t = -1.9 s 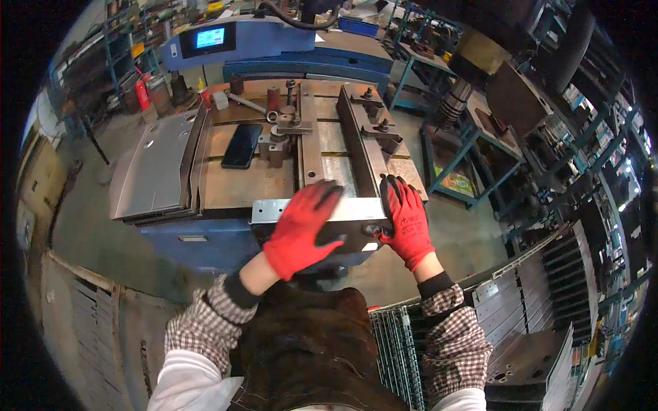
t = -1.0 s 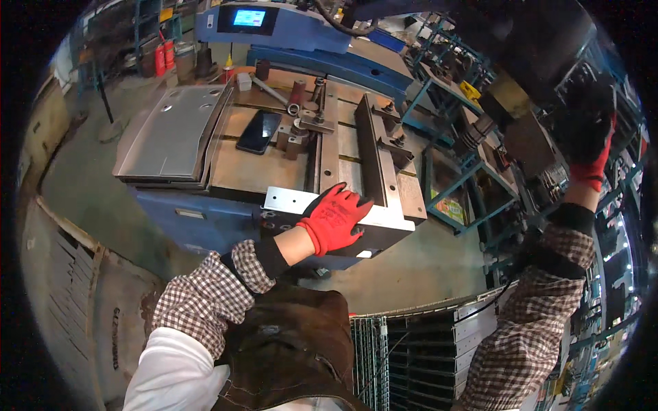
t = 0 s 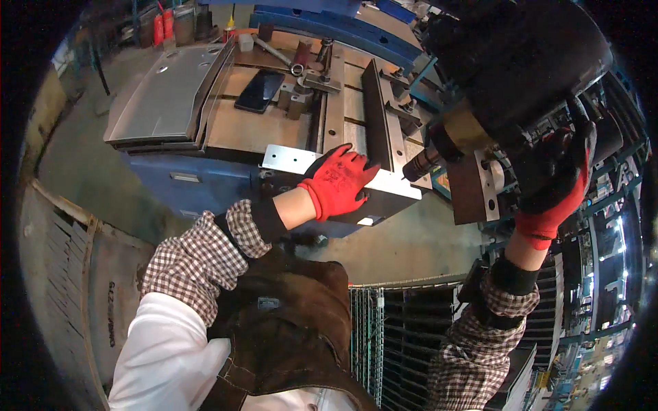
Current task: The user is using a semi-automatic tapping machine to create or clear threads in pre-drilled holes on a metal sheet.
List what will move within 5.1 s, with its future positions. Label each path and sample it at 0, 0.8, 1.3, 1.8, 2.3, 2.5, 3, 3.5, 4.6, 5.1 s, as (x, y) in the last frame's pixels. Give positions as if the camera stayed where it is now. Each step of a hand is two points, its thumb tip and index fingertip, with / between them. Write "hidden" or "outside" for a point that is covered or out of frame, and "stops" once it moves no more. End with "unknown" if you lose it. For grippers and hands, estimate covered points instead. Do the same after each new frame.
tapping machine head: (471, 123) (460, 104) (456, 106) (449, 119) (444, 119) (446, 121) stops
right hand: (562, 140)/(569, 114) (524, 110)/(547, 85) (529, 117)/(539, 96) (519, 128)/(531, 111) (524, 130)/(532, 109) (529, 135)/(537, 113) (555, 148)/(558, 117) (564, 151)/(549, 116) (564, 144)/(561, 117) (556, 142)/(554, 118)

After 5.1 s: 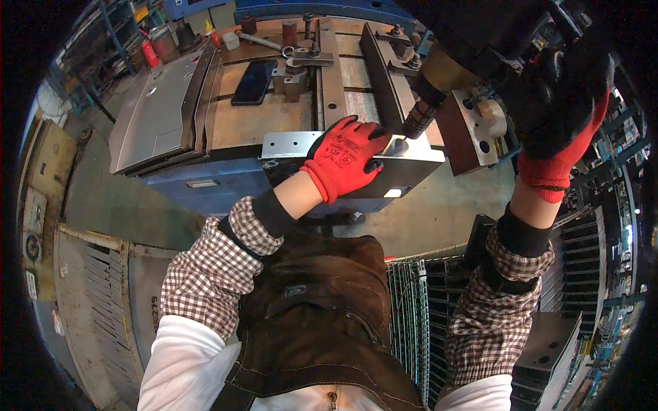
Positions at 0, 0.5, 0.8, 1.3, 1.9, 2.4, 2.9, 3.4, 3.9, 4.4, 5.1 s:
tapping machine head: (450, 70) (451, 68) (456, 61) (459, 49) (465, 54) (465, 54) (465, 54) (465, 54) (465, 54) (465, 54) (456, 52)
right hand: (582, 76)/(572, 47) (561, 68)/(576, 37) (579, 63)/(588, 33) unknown

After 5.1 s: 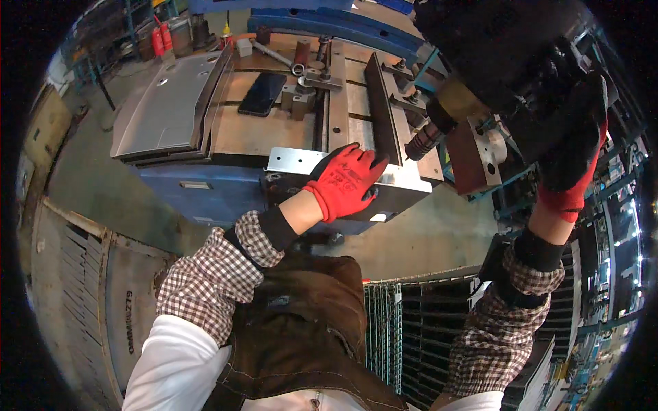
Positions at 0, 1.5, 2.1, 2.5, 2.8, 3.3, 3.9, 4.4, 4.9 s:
tapping machine head: (464, 99) (455, 112) (452, 113) (455, 112) (455, 112) stops
right hand: (580, 114)/(579, 76) (543, 108)/(574, 90) (536, 111)/(564, 88) (536, 109)/(564, 87) (537, 111)/(563, 87) stops

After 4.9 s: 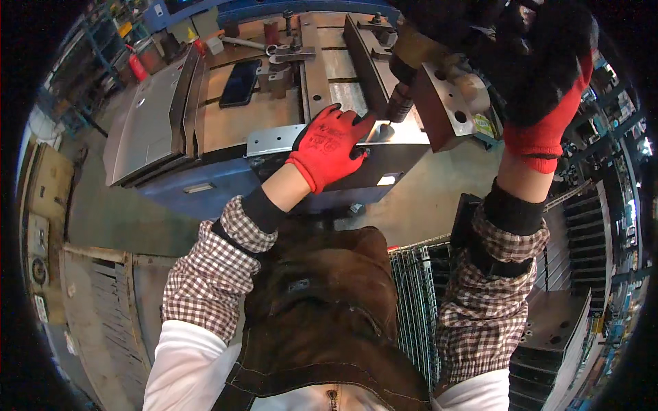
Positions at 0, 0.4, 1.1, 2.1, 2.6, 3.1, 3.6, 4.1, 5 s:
tapping machine head: (422, 46) (418, 46) (427, 42) (446, 24) stops
left hand: (359, 152)/(371, 117) (360, 156)/(367, 119) (368, 156)/(374, 118) (368, 159)/(371, 118) (369, 162)/(371, 120) stops
right hand: (522, 29)/outside (517, 28)/outside (532, 27)/outside (501, 127)/(518, 108) (396, 142)/(430, 113) (425, 142)/(428, 128) (413, 143)/(431, 121) (404, 135)/(428, 108) (419, 134)/(429, 112)

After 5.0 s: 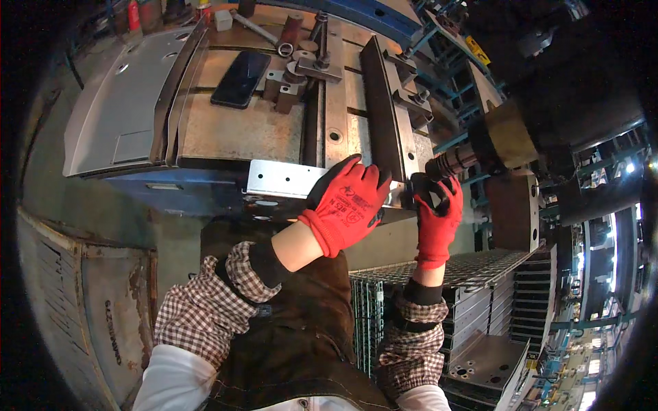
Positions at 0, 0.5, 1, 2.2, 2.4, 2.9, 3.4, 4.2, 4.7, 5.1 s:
tapping machine head: (513, 134) (513, 134) (513, 134) (498, 139) (493, 141) (495, 162) (486, 147) (491, 160) (481, 153) (481, 156)
right hand: (419, 195)/(438, 179) (456, 225)/(466, 209) (634, 222)/(631, 185) (608, 195)/(599, 146) (604, 199)/(596, 149) (602, 223)/(595, 177) (595, 201)/(584, 154) (604, 204)/(582, 138) (587, 206)/(577, 159) (586, 212)/(576, 161)

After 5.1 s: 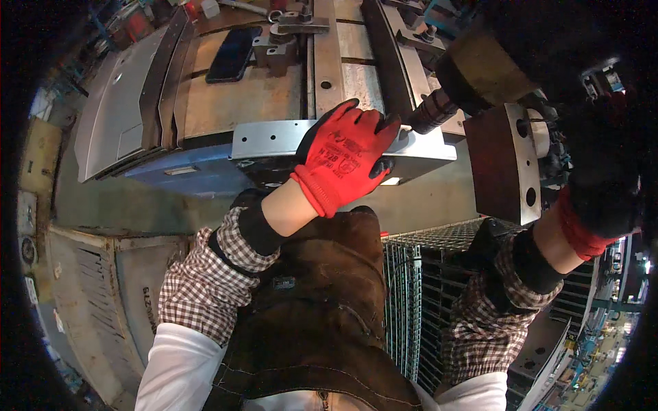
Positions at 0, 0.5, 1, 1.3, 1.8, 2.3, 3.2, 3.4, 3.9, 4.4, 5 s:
tapping machine head: (489, 65) (492, 65) (503, 64) (505, 66) (493, 64) stops
left hand: (376, 166)/(395, 120) (380, 167)/(398, 122) (381, 168)/(400, 121) (384, 167)/(399, 122) (395, 169)/(409, 127) (387, 167)/(397, 126) unknown

